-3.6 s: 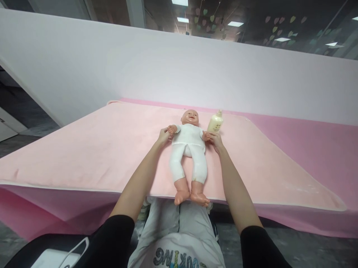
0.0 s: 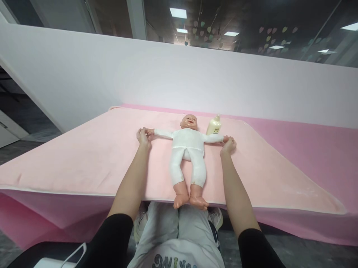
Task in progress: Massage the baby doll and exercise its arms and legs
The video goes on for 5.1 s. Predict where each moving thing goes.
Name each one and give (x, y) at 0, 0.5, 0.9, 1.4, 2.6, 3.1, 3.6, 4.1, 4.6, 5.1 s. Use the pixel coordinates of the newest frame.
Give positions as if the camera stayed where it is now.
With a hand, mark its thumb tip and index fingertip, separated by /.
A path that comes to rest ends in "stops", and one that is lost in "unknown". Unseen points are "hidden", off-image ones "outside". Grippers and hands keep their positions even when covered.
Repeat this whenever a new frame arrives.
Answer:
left hand: (144, 127)/(143, 129) (177, 136)/(179, 135) (192, 155)/(195, 152) (192, 206)/(197, 194) (193, 151)/(189, 141) (179, 146)/(179, 134) (177, 165)/(182, 149) (195, 196)/(196, 177) (169, 140)/(175, 135) (177, 163)/(187, 157)
right hand: (230, 136)/(230, 135) (231, 142)/(233, 139) (223, 140)/(226, 138) (225, 138)/(229, 137) (217, 134)/(225, 131) (195, 140)/(194, 128) (209, 134)/(218, 130) (222, 140)/(228, 140) (196, 139)/(195, 130) (217, 135)/(222, 131)

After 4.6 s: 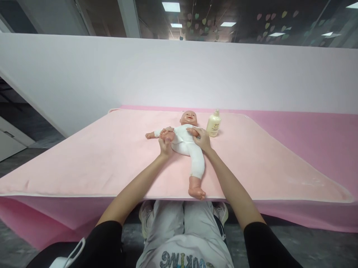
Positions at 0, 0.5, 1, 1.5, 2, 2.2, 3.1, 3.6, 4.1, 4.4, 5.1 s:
left hand: (168, 138)/(174, 133) (177, 161)/(187, 154) (161, 137)/(176, 138) (177, 130)/(168, 126) (172, 141)/(167, 131) (184, 139)/(179, 130) (161, 130)/(160, 125) (182, 135)/(177, 128) unknown
right hand: (196, 136)/(194, 127) (217, 130)/(222, 126) (215, 131)/(219, 126) (197, 134)/(197, 126) (224, 135)/(227, 131) (217, 131)/(222, 126) (223, 133)/(228, 130) (198, 133)/(201, 124) (224, 133)/(227, 130) (198, 134)/(199, 126) (226, 132)/(226, 130)

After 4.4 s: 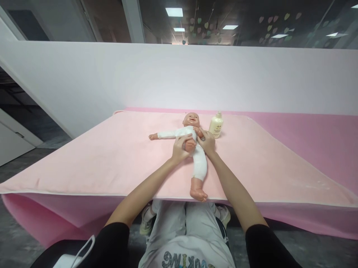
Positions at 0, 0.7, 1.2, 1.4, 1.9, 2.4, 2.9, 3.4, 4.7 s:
left hand: (195, 146)/(192, 139) (158, 128)/(158, 125) (183, 135)/(177, 129) (168, 129)/(166, 125) (183, 134)/(177, 128) (161, 129)/(161, 127) (180, 134)/(175, 129) (156, 130)/(157, 128) (189, 141)/(185, 133)
right hand: (200, 135)/(202, 128) (228, 134)/(228, 131) (201, 133)/(204, 126) (218, 130)/(222, 126) (202, 133)/(204, 126) (221, 132)/(224, 129) (199, 134)/(200, 128) (227, 135)/(228, 133) (196, 135)/(196, 128)

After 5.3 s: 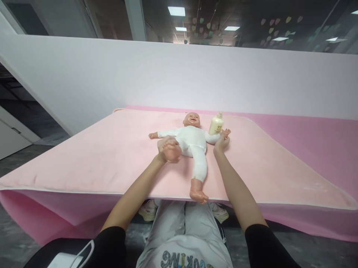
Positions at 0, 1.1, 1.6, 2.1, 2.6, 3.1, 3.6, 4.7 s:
left hand: (181, 155)/(176, 143) (171, 185)/(180, 166) (174, 195)/(181, 179) (176, 137)/(177, 137) (167, 132)/(172, 133) unknown
right hand: (224, 133)/(224, 131) (225, 139)/(233, 135) (224, 139)/(230, 135) (226, 141)/(230, 136) (208, 156)/(206, 150) (193, 190)/(203, 175) (214, 145)/(223, 135) (193, 141)/(190, 133)

